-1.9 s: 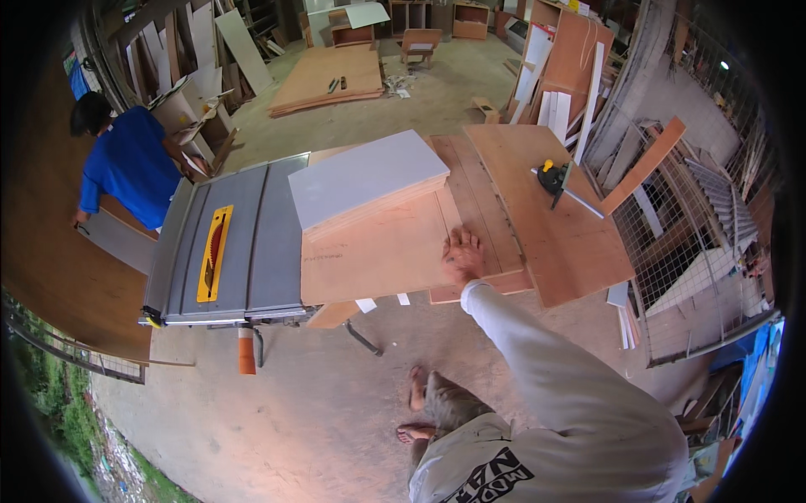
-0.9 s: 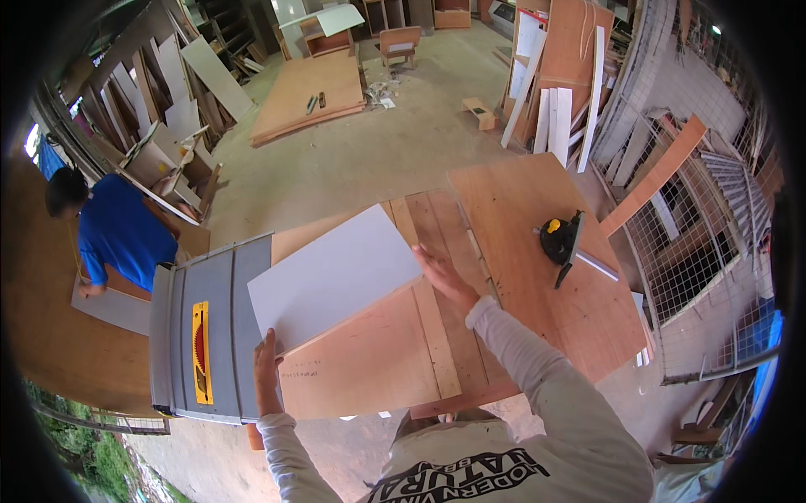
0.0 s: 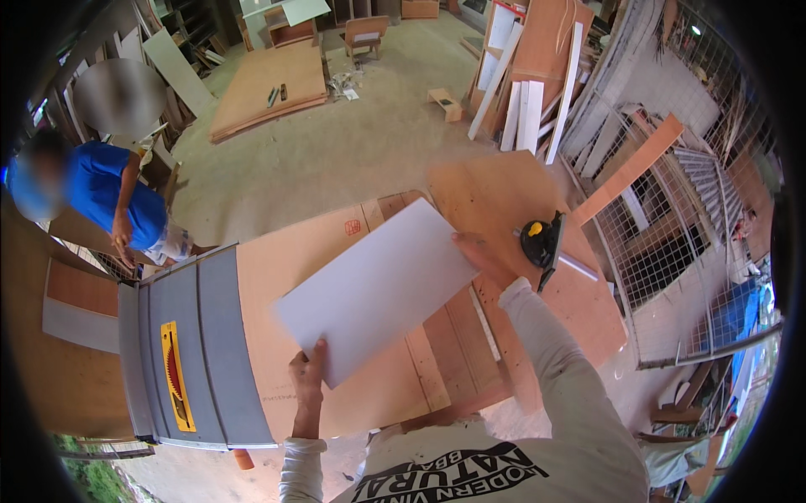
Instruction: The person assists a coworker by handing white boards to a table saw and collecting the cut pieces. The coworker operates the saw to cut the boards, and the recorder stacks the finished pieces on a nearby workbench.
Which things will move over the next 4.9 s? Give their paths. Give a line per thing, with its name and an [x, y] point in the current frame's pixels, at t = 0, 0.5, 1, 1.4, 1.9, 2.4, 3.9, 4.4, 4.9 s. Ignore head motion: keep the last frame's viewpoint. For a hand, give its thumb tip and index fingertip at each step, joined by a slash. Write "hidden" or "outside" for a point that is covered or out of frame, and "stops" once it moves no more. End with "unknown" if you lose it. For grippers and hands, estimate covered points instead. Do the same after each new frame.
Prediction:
stack of white boards: [375, 289] [441, 257] [454, 257] [471, 248] [484, 251] [481, 265] [481, 265] [481, 265] [488, 254]
left hand: [321, 342]/[322, 351] [416, 331]/[419, 336] [392, 293]/[376, 288] [431, 308]/[416, 295] [463, 314]/[433, 305] [442, 358]/[419, 343] outside outside [346, 494]/[347, 490]
right hand: [453, 234]/[453, 239] [486, 176]/[487, 177] [494, 281]/[498, 261] [515, 262]/[508, 257] [539, 299]/[528, 284] [530, 327]/[535, 309] [457, 365]/[457, 346] [454, 368]/[468, 350] [525, 293]/[532, 283]

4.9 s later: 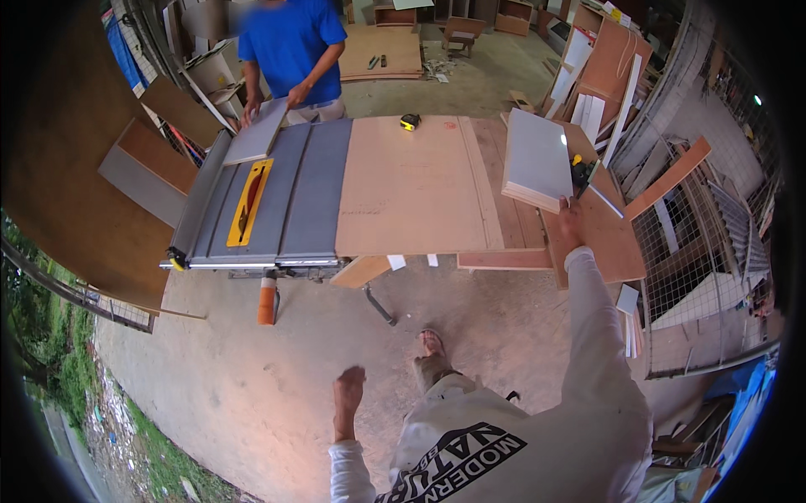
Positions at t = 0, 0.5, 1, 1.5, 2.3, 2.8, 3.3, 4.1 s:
stack of white boards: [538, 158] [531, 159] [515, 159] [429, 173] [423, 175] stops
left hand: [361, 370]/[362, 370] [513, 185]/[497, 189] [486, 186]/[474, 183] [389, 198]/[380, 198] [355, 477]/[356, 482] [378, 454]/[378, 456] [370, 433]/[373, 433] [372, 430]/[374, 432]
right hand: [562, 197]/[568, 197] [558, 185]/[559, 187] [537, 185]/[539, 186] [453, 217]/[453, 217] [465, 221]/[466, 219] stops

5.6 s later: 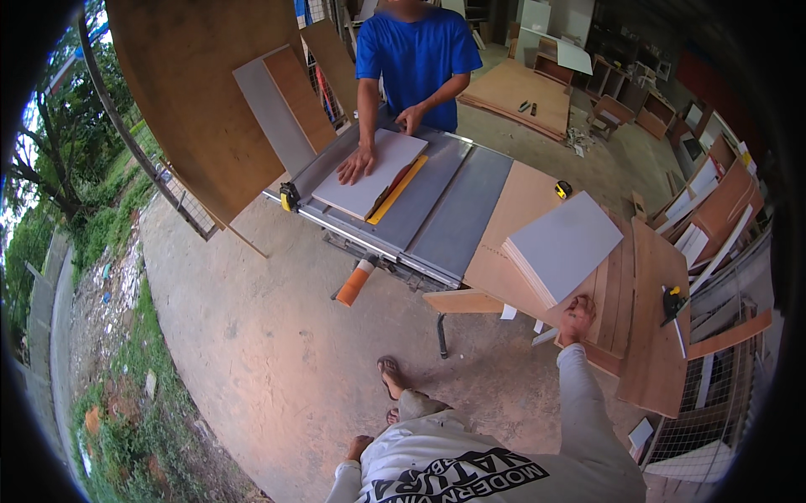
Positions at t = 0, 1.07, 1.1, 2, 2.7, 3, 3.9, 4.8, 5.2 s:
white board: [370, 172] [370, 172] [370, 172] [370, 172] [380, 142] [371, 155] [350, 183] [291, 293] [285, 418]
left hand: [373, 439]/[373, 440] [375, 445]/[375, 445] [375, 445]/[375, 445] [311, 233]/[319, 246] [320, 233]/[326, 230] [321, 236]/[325, 233] [310, 252]/[315, 249] [254, 364]/[257, 354] [270, 435]/[265, 435]

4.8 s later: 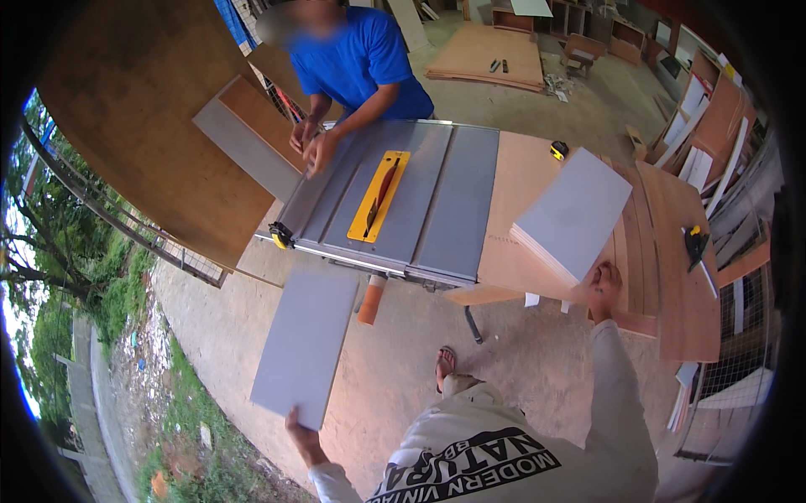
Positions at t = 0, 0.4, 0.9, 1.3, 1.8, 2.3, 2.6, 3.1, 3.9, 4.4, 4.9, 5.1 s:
white board: [306, 345] [334, 453] [418, 445] [510, 391] [621, 306] [652, 259] [657, 252] stops
left hand: [295, 409]/[294, 398] [327, 467]/[324, 467] [393, 471]/[385, 474] [464, 483]/[455, 461] [602, 366]/[596, 347] [654, 303]/[651, 320] [624, 336]/[610, 351] [442, 429]/[438, 431] [397, 406]/[400, 411] [395, 419]/[398, 425] [407, 427]/[405, 429] [413, 430]/[415, 427]
right hand: [599, 272]/[601, 266] [595, 270]/[597, 265] [580, 287]/[584, 275] [584, 372]/[566, 367] [637, 363]/[635, 336] [643, 354]/[626, 347] [591, 390]/[580, 390] [598, 247]/[598, 242] [603, 259]/[608, 249] stops

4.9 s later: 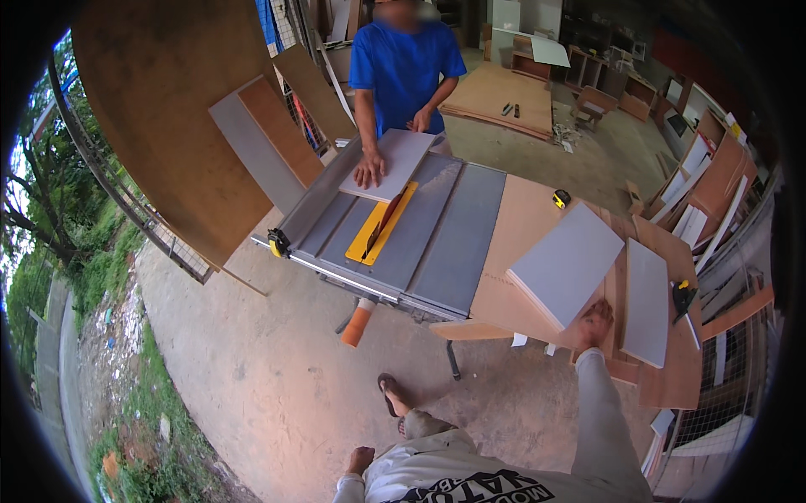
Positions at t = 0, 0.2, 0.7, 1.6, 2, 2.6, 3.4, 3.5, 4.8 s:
left hand: [375, 452]/[373, 453] [382, 455]/[384, 453] [379, 453]/[379, 450] [380, 449]/[379, 449] [381, 448]/[380, 450] [382, 444]/[380, 447] [379, 443]/[378, 447] [378, 443]/[377, 446] [376, 434]/[376, 439]

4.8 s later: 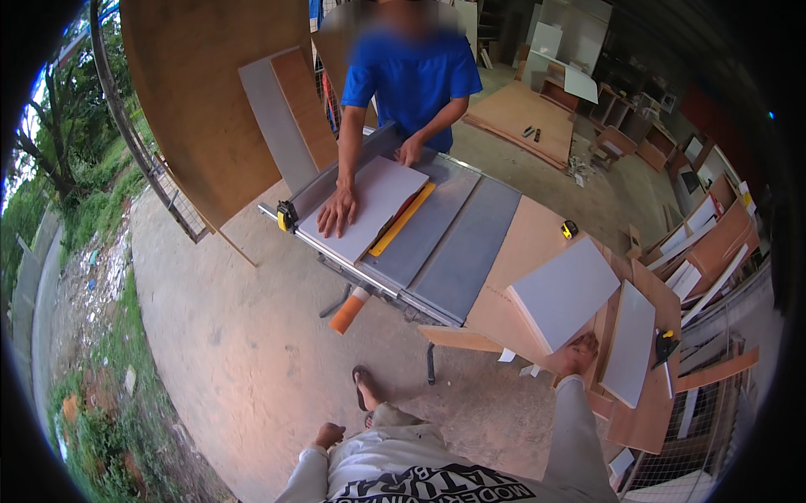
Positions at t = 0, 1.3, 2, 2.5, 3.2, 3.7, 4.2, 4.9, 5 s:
white board: [364, 207] [345, 222] [334, 230] [326, 238] [313, 257] [305, 267] [303, 270] [250, 423] [254, 436]
left hand: [344, 425]/[342, 431] [321, 258]/[326, 256] [308, 266]/[314, 263] [298, 278]/[305, 275] [280, 300]/[288, 295] [269, 313]/[278, 309] [266, 320]/[275, 315] [237, 445]/[233, 444] [247, 446]/[241, 442]
right hand: [580, 339]/[591, 331] [578, 338]/[586, 332] [577, 336]/[585, 329] [578, 336]/[586, 329] [575, 336]/[583, 329] [574, 335]/[582, 328] [575, 337]/[585, 329] [561, 343]/[573, 331] [561, 338]/[573, 327]

